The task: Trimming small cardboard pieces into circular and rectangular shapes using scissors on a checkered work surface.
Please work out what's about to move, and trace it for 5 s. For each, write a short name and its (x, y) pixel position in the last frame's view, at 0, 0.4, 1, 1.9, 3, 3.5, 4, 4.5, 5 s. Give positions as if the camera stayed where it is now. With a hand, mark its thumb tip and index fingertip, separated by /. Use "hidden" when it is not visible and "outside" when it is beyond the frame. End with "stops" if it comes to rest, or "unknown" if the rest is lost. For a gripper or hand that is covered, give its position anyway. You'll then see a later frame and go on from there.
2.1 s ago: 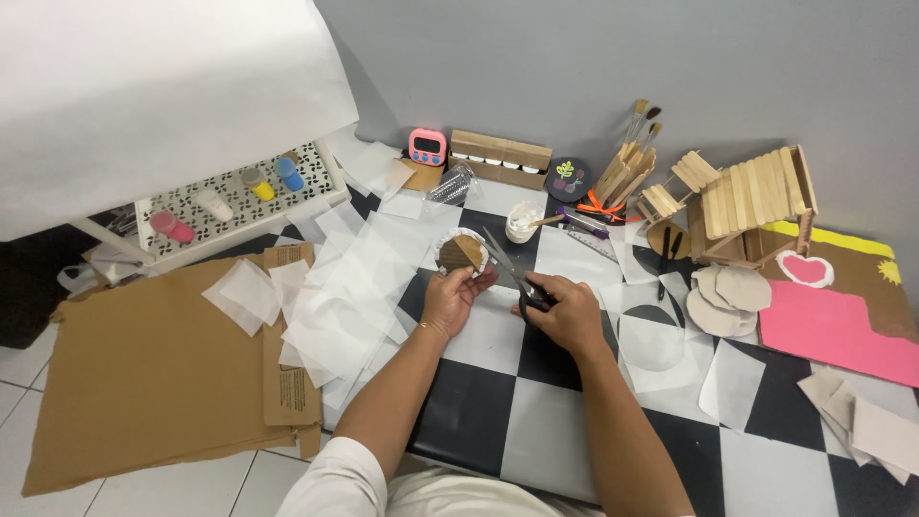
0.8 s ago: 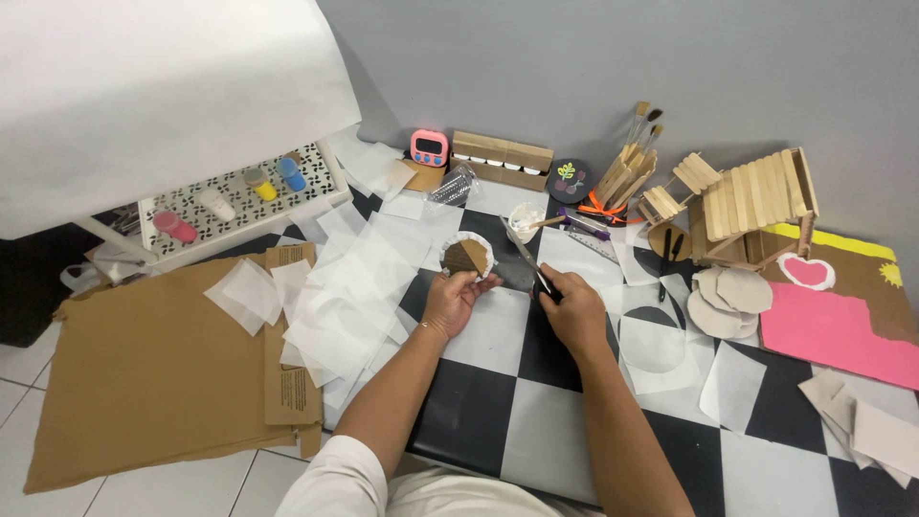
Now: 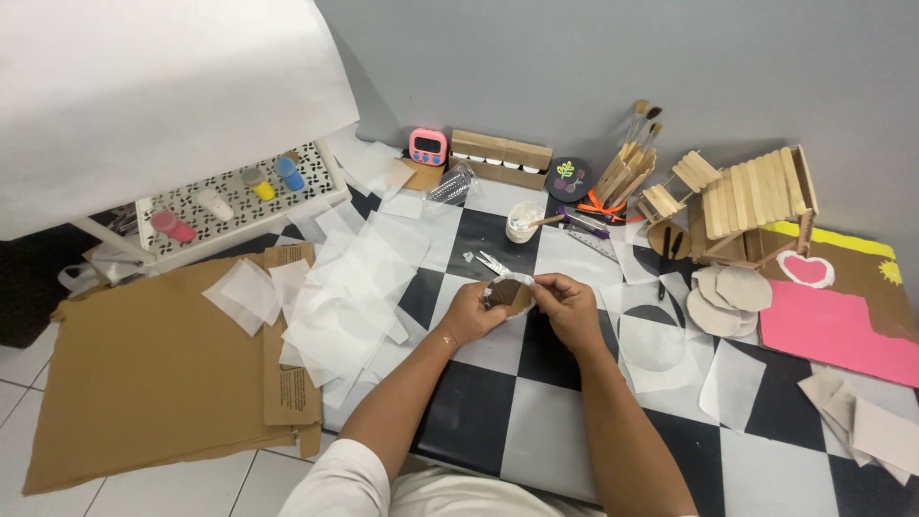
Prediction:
round cardboard disc with white paper rim: (510, 294) (511, 278) (512, 279) (518, 286) (526, 268) (547, 258) (717, 250) (748, 273) (734, 274)
left hand: (508, 307)/(498, 314) (509, 288)/(502, 301) (510, 291)/(505, 301) (488, 268)/(498, 283) (472, 261)/(486, 275) (487, 269)/(492, 280) (514, 290)/(498, 311) (540, 292)/(538, 292) (535, 287)/(535, 284)
right hand: (533, 286)/(530, 281) (542, 279)/(535, 285) (568, 265)/(536, 274) (543, 275)/(538, 282) (554, 272)/(548, 273) (575, 266)/(571, 268) (721, 275)/(712, 277) (510, 300)/(510, 277) (703, 283)/(760, 271)

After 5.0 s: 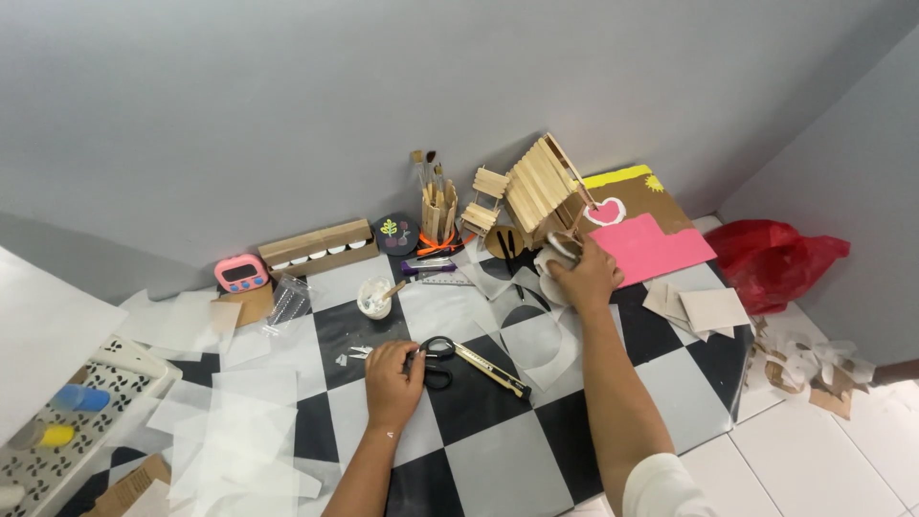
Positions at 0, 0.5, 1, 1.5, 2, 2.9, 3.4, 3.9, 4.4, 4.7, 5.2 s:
round cardboard disc with white paper rim: (564, 250) (588, 237) (555, 256) (563, 256) (563, 261) stops
left hand: (420, 352)/(419, 349) (419, 354)/(419, 352) (419, 355)/(420, 353) (419, 355)/(420, 353) (419, 354)/(418, 353) (418, 357)/(419, 358) (408, 352)/(411, 362) (411, 349)/(414, 351) (417, 350)/(412, 353) (421, 348)/(416, 343) (419, 352)/(411, 331)
right hand: (549, 266)/(580, 235) (601, 241)/(596, 249) (544, 272)/(564, 262) (561, 265)/(584, 231) (566, 264)/(574, 264) (477, 476)/(481, 470) unknown

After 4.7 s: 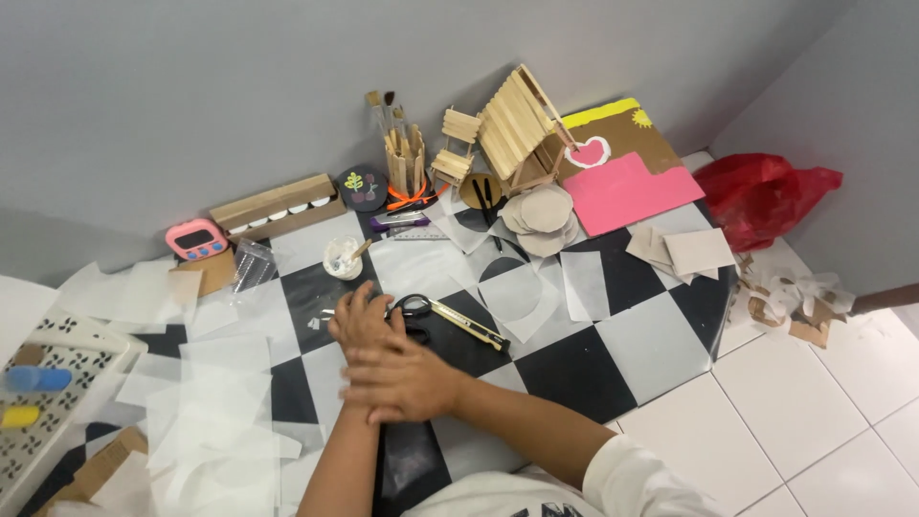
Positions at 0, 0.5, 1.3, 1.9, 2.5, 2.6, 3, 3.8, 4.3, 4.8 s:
clear plastic cup: (253, 267) (253, 267) (253, 267) (253, 267) (253, 267) (253, 267) (253, 267) (292, 233) (291, 225) (291, 225)
small brown cardboard rectangle: (210, 271) (210, 271) (210, 271) (210, 271) (210, 271) (210, 271) (210, 271) (210, 271) (209, 277) (248, 310)
left hand: (394, 308)/(388, 304) (392, 313)/(383, 291) (351, 298)/(352, 280) (341, 348)/(296, 290) (370, 367)/(316, 320) (373, 369)/(317, 321) (368, 334)/(347, 317) (310, 252)/(271, 237) (274, 277)/(242, 278) (282, 303)/(279, 293)
right hand: (365, 410)/(342, 381) (381, 343)/(368, 331) (377, 332)/(353, 307) (360, 336)/(346, 292) (363, 355)/(347, 319) (365, 355)/(346, 322) (361, 361)/(341, 334) (350, 376)/(336, 361) (350, 375)/(337, 360) (353, 367)/(343, 332)

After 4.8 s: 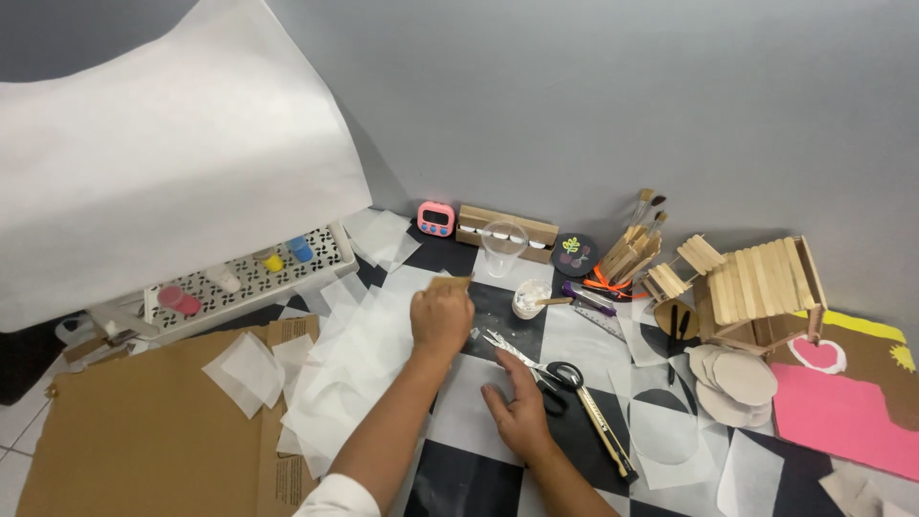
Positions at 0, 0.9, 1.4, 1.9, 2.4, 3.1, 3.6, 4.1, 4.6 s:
black-handled scissors: (537, 369) (537, 369) (537, 369) (537, 369) (576, 393) (565, 412) (562, 410) (558, 409) (555, 405)
utility knife: (606, 434) (606, 434) (606, 434) (609, 407) (647, 458) (637, 492) stops
small brown cardboard rectangle: (449, 289) (508, 378) (535, 386) (527, 358) (513, 358) (499, 346) (504, 350) stops
left hand: (464, 299)/(467, 291) (496, 364)/(500, 356) (513, 371)/(513, 357) (497, 354)/(499, 347) (483, 358)/(473, 332) (472, 351)/(466, 330) (477, 354)/(473, 332) (478, 355)/(474, 332) (483, 358)/(481, 333)
right hand: (486, 387)/(497, 353) (526, 370)/(539, 342) (560, 379)/(559, 376) (588, 391)/(592, 377) (576, 394)/(575, 367) (548, 427)/(559, 390) (544, 424)/(555, 390) stops

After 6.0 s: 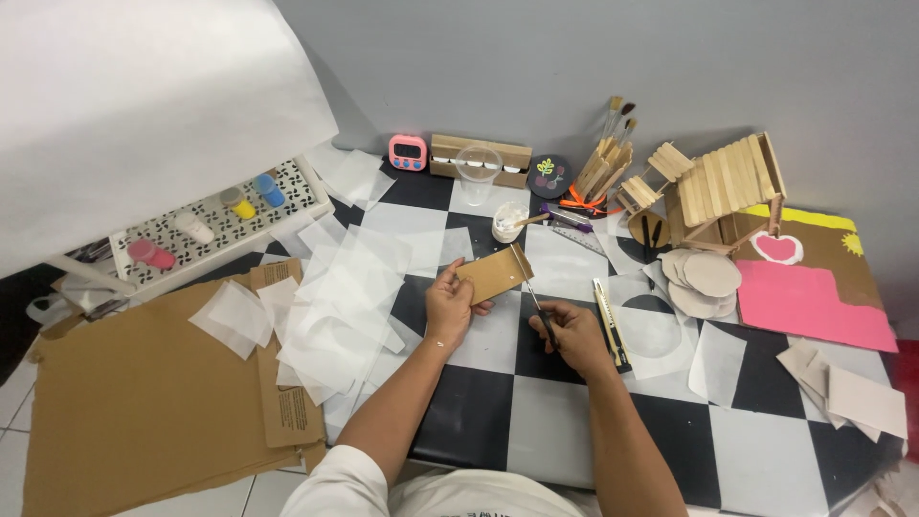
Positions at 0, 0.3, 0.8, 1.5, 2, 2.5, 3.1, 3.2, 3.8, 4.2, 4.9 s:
black-handled scissors: (538, 306) (537, 305) (532, 310) (576, 289) (565, 287) (577, 297) stops
small brown cardboard rectangle: (492, 274) (494, 274) (491, 277) (505, 307) (505, 307) (503, 309) (553, 275) (554, 274) (544, 278) (544, 273) (565, 264)
translucent white paper sheet: hidden hidden hidden hidden hidden hidden (348, 246) (348, 246) (349, 246) (365, 234) (480, 271)
left hand: (470, 282)/(462, 259) (468, 281)/(460, 259) (468, 282)/(461, 259) (470, 285)/(469, 271) (381, 247)/(360, 226) (331, 244)/(311, 246) (315, 212)/(312, 216) (323, 203)/(318, 205) (343, 241)/(326, 242) (323, 207)/(318, 213) (462, 261)/(460, 265)
right hand: (530, 321)/(534, 307) (531, 324)/(536, 308) (533, 321)/(540, 304) (581, 317)/(583, 288) (570, 306)/(588, 271) (520, 325)/(534, 288) (559, 300)/(567, 276) (559, 301)/(567, 276) (555, 300)/(560, 279) (552, 292)/(550, 288) (580, 288)/(580, 276)

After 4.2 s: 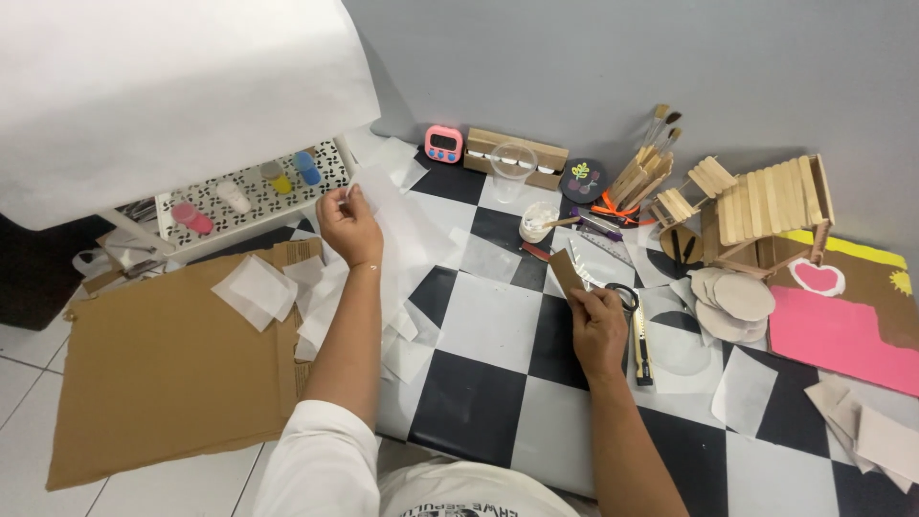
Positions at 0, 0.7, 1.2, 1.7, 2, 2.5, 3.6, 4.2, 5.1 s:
small brown cardboard rectangle: (567, 276) (589, 268) (620, 269) (522, 308) stops
translucent white paper sheet: (393, 218) (504, 268) (517, 303) (512, 316) (515, 319) (514, 319) (534, 319) stops
left hand: (355, 188)/(351, 194) (486, 255)/(483, 259) (477, 278)/(473, 277) (479, 301)/(475, 297) (472, 290)/(476, 276) (477, 294)/(484, 276) (459, 288)/(443, 255) (506, 305)/(502, 283) (511, 312)/(511, 290)
right hand: (573, 296)/(572, 291) (603, 294)/(604, 282) (632, 295)/(639, 282) (553, 311)/(545, 300) (535, 327)/(542, 301) (531, 333)/(536, 307) (527, 337)/(535, 309) (527, 336)/(535, 308) (570, 324)/(578, 312)

